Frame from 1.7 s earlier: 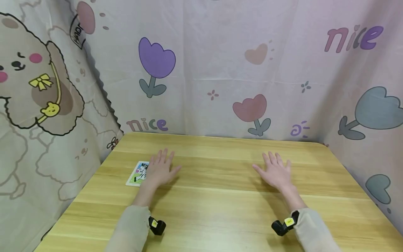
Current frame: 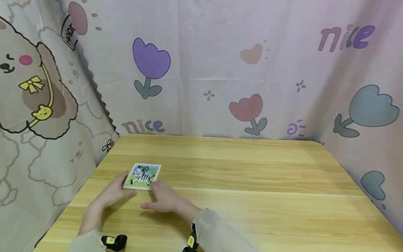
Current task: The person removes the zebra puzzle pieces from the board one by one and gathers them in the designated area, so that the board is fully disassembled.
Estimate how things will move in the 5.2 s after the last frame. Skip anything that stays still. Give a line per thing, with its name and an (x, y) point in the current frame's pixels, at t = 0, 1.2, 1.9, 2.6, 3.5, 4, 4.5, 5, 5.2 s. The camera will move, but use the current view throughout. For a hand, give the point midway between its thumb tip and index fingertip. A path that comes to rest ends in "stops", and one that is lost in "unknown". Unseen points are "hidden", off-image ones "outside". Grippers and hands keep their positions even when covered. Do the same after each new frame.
square wooden puzzle board: (142, 176) (161, 174) (186, 174) (211, 178) (224, 189) stops
blue zebra-ear puzzle piece: (140, 169) (156, 167) (180, 167) (204, 171) (215, 180) stops
zebra-mane and tree puzzle piece: (147, 169) (163, 167) (186, 167) (211, 171) (223, 181) stops
sky and green tree puzzle piece: (154, 170) (171, 167) (195, 167) (219, 171) (232, 181) stops
pink zebra-muzzle puzzle piece: (136, 175) (154, 174) (178, 173) (203, 177) (215, 187) stops
striped zebra-body puzzle piece: (142, 176) (162, 174) (187, 174) (211, 179) (224, 189) stops
left hand: (128, 183) (147, 184) (172, 187) (198, 191) (209, 204) (209, 207) (207, 200) (214, 211) (214, 214)
right hand: (139, 196) (163, 190) (192, 186) (220, 193) (236, 208) (235, 207) (234, 187) (214, 175) (210, 178)

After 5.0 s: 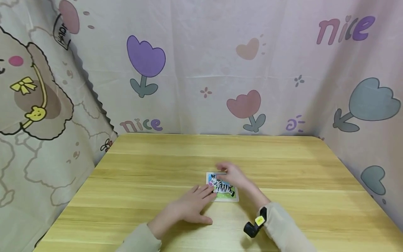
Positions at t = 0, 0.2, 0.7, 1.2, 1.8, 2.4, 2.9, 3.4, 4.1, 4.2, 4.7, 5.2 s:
blue zebra-ear puzzle piece: (213, 178) (213, 178) (213, 178) (213, 178) (213, 177) (230, 170) (251, 167) stops
right hand: (212, 173) (208, 176) (208, 181) (208, 180) (208, 180) (226, 169) (248, 166) (247, 166) (225, 169) (220, 172) (212, 181) (212, 182)

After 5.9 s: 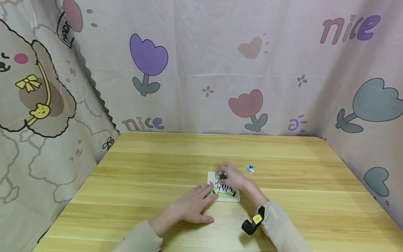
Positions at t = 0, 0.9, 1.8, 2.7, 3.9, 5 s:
zebra-mane and tree puzzle piece: (222, 176) (222, 175) (230, 169) (263, 169) stops
right hand: (213, 180) (215, 177) (225, 169) (261, 170) (255, 164) (227, 181)

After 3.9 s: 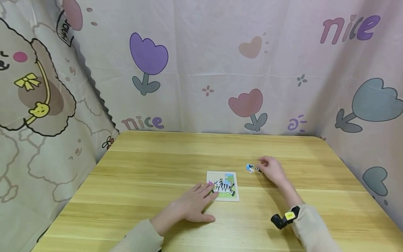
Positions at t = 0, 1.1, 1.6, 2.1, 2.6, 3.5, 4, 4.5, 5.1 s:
sky and green tree puzzle piece: (230, 178) (230, 177) (230, 177) (229, 176) (230, 172) (274, 169) stops
right hand: (255, 164) (227, 180) (227, 180) (227, 179) (228, 176) (272, 169) (274, 170) (274, 169) (251, 166)

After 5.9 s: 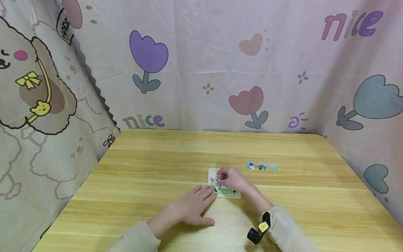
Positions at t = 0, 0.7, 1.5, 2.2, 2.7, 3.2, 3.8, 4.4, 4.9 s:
pink zebra-muzzle puzzle piece: (215, 181) (215, 180) (221, 174) (254, 176) stops
right hand: (213, 181) (213, 184) (219, 177) (253, 177) (252, 177) (251, 176) (241, 172) (222, 181) (221, 185)

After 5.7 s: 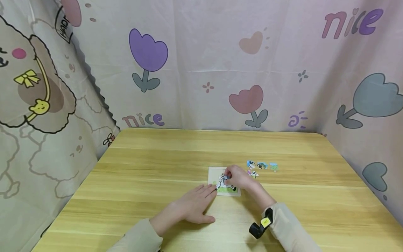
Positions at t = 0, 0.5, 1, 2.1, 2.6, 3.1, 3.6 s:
striped zebra-body puzzle piece: (224, 179) (224, 178) (229, 176) (266, 177) stops
right hand: (221, 183) (221, 180) (227, 178) (265, 176) (264, 176) (259, 173) (235, 177)

